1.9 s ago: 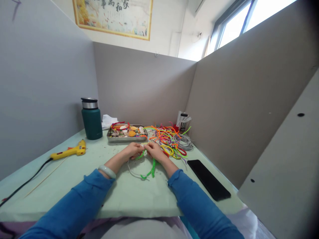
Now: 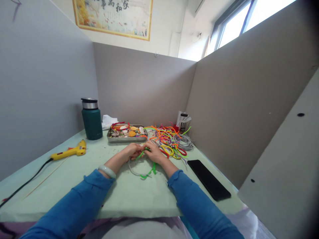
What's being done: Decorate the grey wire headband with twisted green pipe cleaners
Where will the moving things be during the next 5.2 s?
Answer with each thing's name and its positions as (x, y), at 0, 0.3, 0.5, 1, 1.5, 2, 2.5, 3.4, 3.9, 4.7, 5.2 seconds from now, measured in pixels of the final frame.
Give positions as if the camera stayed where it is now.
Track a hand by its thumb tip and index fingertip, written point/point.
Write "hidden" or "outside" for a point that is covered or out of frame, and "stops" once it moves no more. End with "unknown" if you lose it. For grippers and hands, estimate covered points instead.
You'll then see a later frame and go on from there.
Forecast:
green pipe cleaner: (142, 154) (142, 153) (141, 152) (139, 147) (142, 144) stops

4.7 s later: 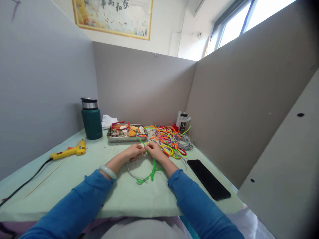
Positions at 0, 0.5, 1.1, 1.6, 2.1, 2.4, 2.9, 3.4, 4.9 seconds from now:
green pipe cleaner: (144, 145) (144, 145) (144, 144) (144, 144) (144, 144) (144, 144) (146, 145) (150, 149) (148, 149)
left hand: (148, 150)/(144, 153) (148, 150)/(144, 153) (149, 152)/(143, 153) (149, 151)/(143, 153) (148, 150)/(144, 152) (149, 150)/(144, 153) (148, 149)/(145, 148) stops

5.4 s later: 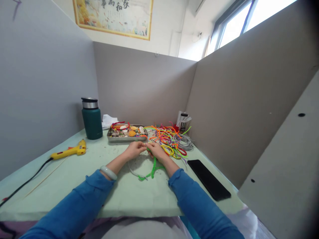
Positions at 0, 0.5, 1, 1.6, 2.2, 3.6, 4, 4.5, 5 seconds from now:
green pipe cleaner: (149, 150) (148, 150) (147, 151) (145, 152) (142, 155) (141, 155) (141, 154) stops
right hand: (146, 144)/(148, 151) (145, 144)/(149, 152) (145, 145)/(148, 152) (145, 145)/(148, 152) (145, 145)/(148, 152) (143, 147)/(146, 150) (143, 147)/(146, 150) (143, 151)/(145, 149) (143, 152)/(145, 149)

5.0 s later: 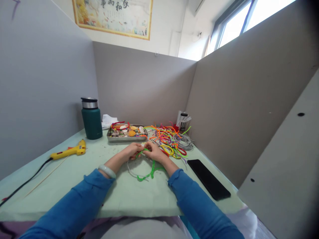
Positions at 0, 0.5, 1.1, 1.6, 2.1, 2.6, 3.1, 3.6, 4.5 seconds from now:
green pipe cleaner: (142, 152) (143, 151) (140, 150) (139, 147) (141, 143) stops
right hand: (143, 152)/(144, 149) (143, 152)/(144, 150) (144, 150)/(145, 150) (144, 149)/(145, 150) (145, 147)/(146, 150) stops

